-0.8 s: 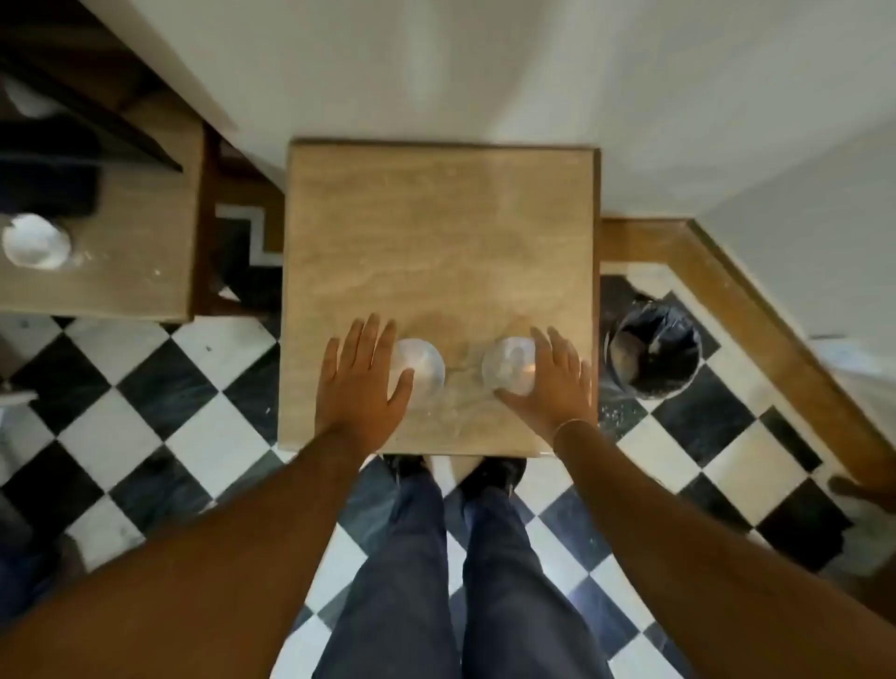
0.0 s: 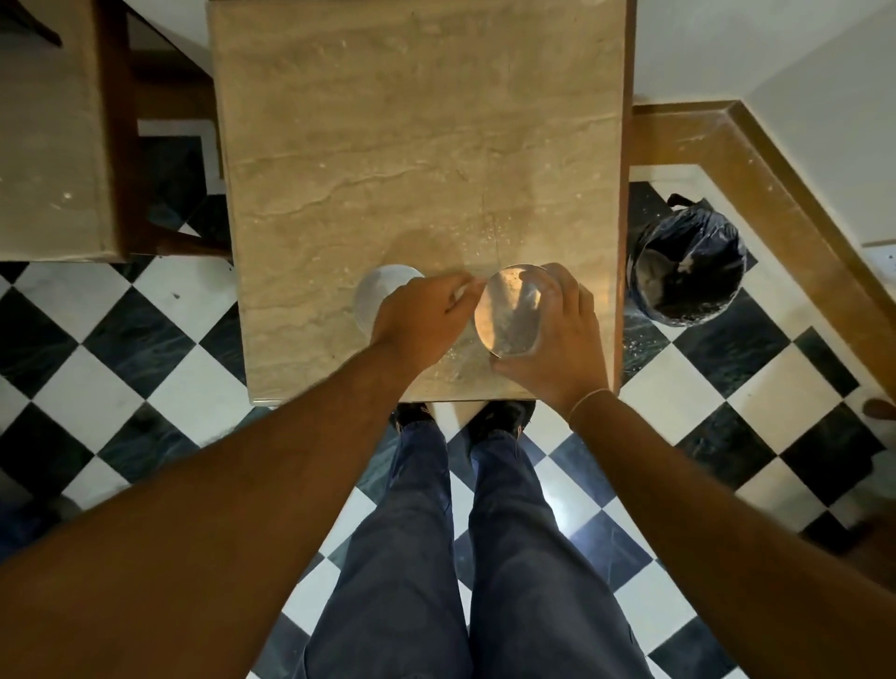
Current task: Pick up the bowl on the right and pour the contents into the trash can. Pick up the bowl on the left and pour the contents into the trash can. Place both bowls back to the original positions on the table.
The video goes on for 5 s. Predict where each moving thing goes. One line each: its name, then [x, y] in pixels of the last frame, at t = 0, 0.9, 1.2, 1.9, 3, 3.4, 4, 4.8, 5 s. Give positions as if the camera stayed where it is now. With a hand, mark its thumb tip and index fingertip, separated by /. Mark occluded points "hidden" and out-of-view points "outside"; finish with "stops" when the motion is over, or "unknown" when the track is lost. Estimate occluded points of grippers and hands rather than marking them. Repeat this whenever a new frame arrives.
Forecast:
shiny steel bowl: [518, 311] [737, 291] [723, 261] [743, 219] [527, 319] stops
dull steel bowl: [389, 301] [389, 301] [389, 301] [389, 301] [399, 303] [461, 300] [801, 267] [755, 228] [767, 224]
left hand: [482, 281]/[477, 285] [548, 278]/[538, 253] [481, 312]/[474, 286] [413, 314]/[411, 288] [434, 341]/[392, 261] [506, 336]/[446, 241] [495, 294]/[446, 236] [404, 300]/[364, 261] [398, 298]/[361, 260]
right hand: [491, 362]/[529, 278] [779, 247]/[740, 262] [685, 248]/[747, 231] [689, 233]/[764, 216] [543, 279]/[542, 298] [551, 269]/[555, 278] [806, 240]/[828, 239] [706, 228]/[787, 207] [713, 221]/[800, 210]

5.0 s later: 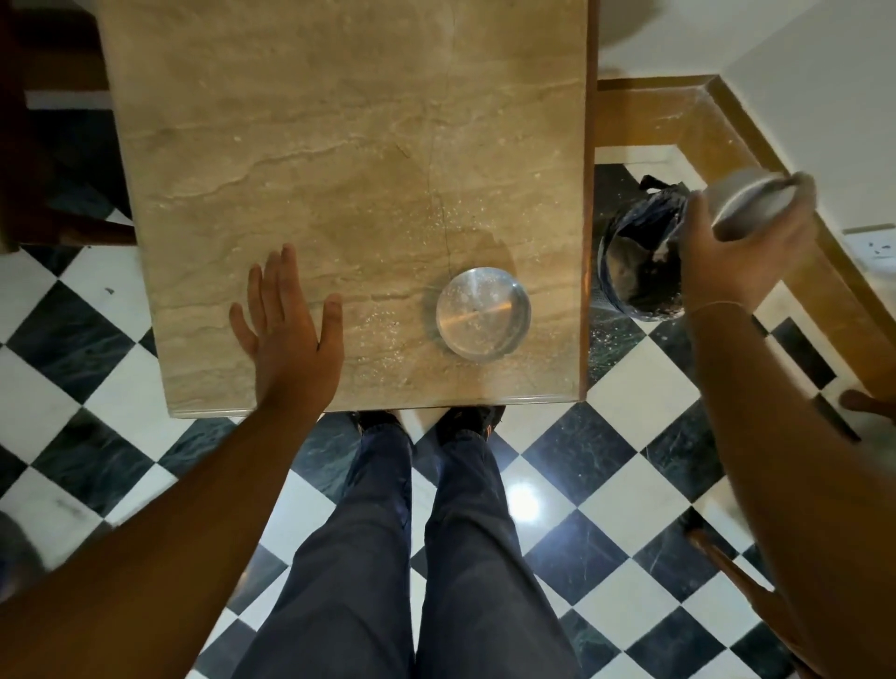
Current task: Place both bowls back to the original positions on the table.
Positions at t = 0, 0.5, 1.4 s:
dull steel bowl: [746, 206] [593, 227] [342, 307]
left hand: [326, 295]/[280, 251] [453, 335]/[375, 221] [386, 356]/[321, 262]
right hand: [687, 203]/[783, 189] [635, 181]/[582, 191] [488, 254]/[492, 250]

